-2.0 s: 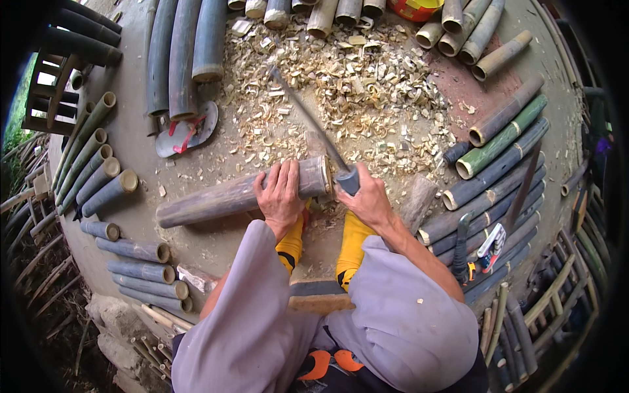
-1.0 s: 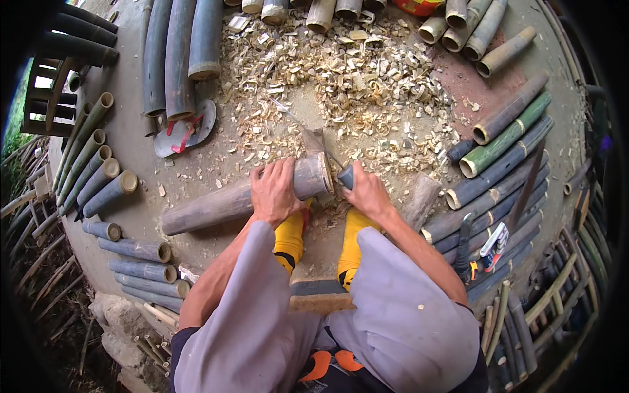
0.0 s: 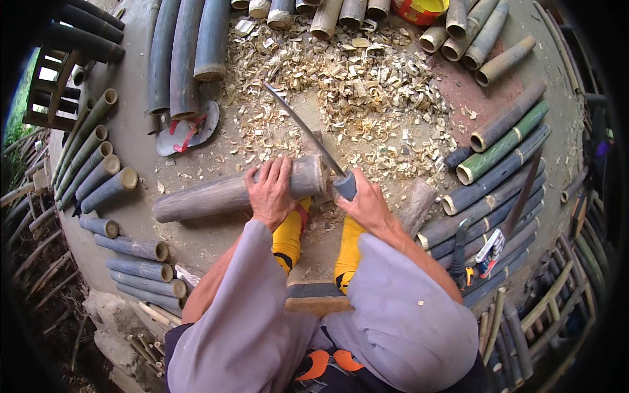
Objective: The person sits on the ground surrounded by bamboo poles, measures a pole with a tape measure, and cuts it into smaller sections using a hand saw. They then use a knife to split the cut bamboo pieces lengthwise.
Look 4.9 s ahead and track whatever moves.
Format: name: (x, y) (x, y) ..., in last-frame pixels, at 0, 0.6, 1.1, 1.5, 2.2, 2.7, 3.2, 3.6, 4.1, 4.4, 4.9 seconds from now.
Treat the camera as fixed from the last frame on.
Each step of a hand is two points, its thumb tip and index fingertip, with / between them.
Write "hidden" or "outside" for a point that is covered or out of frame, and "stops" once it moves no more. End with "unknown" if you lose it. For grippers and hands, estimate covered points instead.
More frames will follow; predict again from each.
machete with blue-grey handle: (312, 136) (338, 110) (316, 141) (316, 144) (336, 111) (320, 145) (320, 144) (319, 140) (317, 127) (308, 142) (320, 115)
right hand: (338, 195)/(348, 181) (337, 187)/(349, 170) (343, 190)/(349, 177) (342, 189)/(349, 177) (344, 189)/(353, 172) (351, 193)/(355, 180) (348, 192)/(353, 179) (350, 194)/(353, 178) (342, 194)/(350, 179) (346, 193)/(351, 180) (339, 188)/(347, 174)

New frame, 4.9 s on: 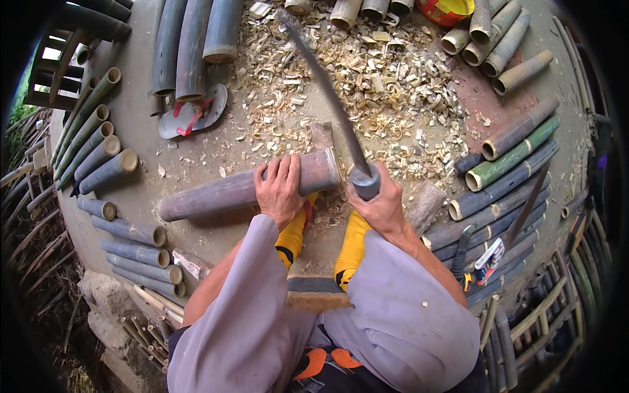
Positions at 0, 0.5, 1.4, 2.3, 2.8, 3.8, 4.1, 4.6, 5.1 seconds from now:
machete with blue-grey handle: (337, 108) (325, 139) (328, 138) (341, 102) (333, 147) (347, 143) (415, 153) (424, 172) (412, 173)
purplish-grey bamboo section: (249, 188) (251, 189) (249, 194) (250, 191) (251, 195) (247, 195) (248, 190) (150, 146) (140, 129)
left hand: (300, 193)/(296, 156) (302, 189)/(297, 156) (296, 194)/(288, 156) (299, 190)/(288, 155) (298, 200)/(284, 156) (289, 200)/(270, 160) (241, 220)/(221, 184) (153, 144)/(138, 144) (211, 83)/(187, 85)
right hand: (351, 185)/(359, 171) (351, 183)/(356, 168) (360, 189)/(364, 174) (352, 183)/(356, 167) (355, 182)/(359, 169) (367, 199)/(374, 184) (389, 224)/(402, 214) (392, 243)/(408, 230) (387, 241)/(401, 232)

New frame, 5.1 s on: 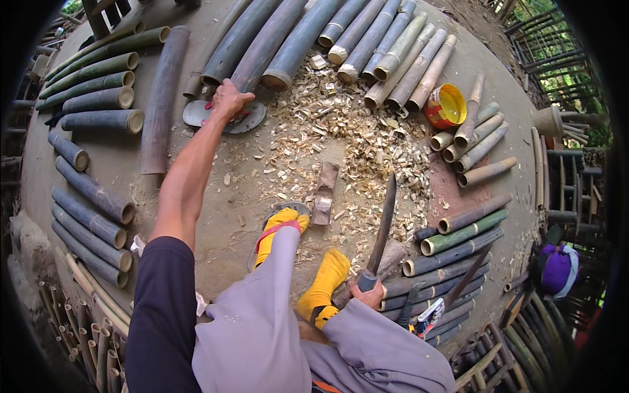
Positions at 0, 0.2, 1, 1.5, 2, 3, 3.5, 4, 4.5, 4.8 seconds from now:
machete with blue-grey handle: (383, 232) (388, 235) (387, 238) (382, 236) (340, 186) (342, 164) (325, 182) (331, 173) (341, 152) (328, 165)
reddish blue-grey bamboo section: (262, 47) (253, 67) (245, 172) (269, 198) (258, 195) (279, 196) (277, 197) stops
grey flip-flop with red strap: (224, 116) (223, 132) (219, 151) stops
left hand: (253, 97)/(228, 87) (233, 126)/(220, 111) (232, 203)/(229, 166) (275, 219)/(286, 178) (292, 223)/(308, 183) (299, 218)/(310, 187) (299, 214)/(310, 187) unknown
right hand: (351, 283)/(363, 278) (353, 285)/(365, 279) (349, 285)/(360, 282) (348, 278)/(365, 271) (345, 237)/(356, 223) (339, 223)/(350, 213) (337, 224)/(344, 214) (340, 225)/(347, 213) (339, 219)/(350, 207) (339, 223)/(346, 212)

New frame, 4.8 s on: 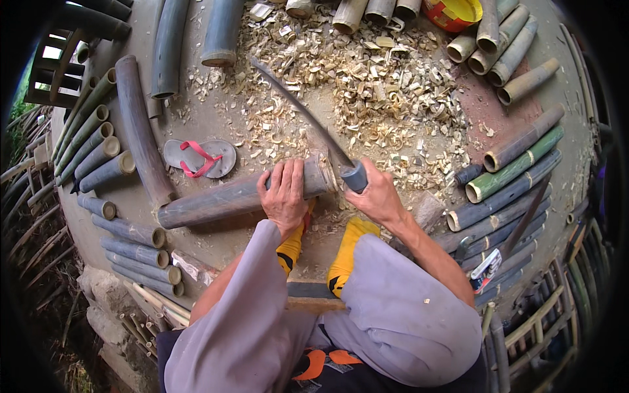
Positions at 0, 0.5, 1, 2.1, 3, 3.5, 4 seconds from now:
machete with blue-grey handle: (314, 124) (320, 105) (342, 107) (321, 116) (332, 144) (324, 149) (312, 132)
left hand: (299, 190)/(298, 160) (300, 206)/(293, 162) (304, 197)/(298, 156) (291, 183)/(291, 156) (296, 186)/(293, 155) (299, 197)/(290, 156) (299, 194)/(290, 156)

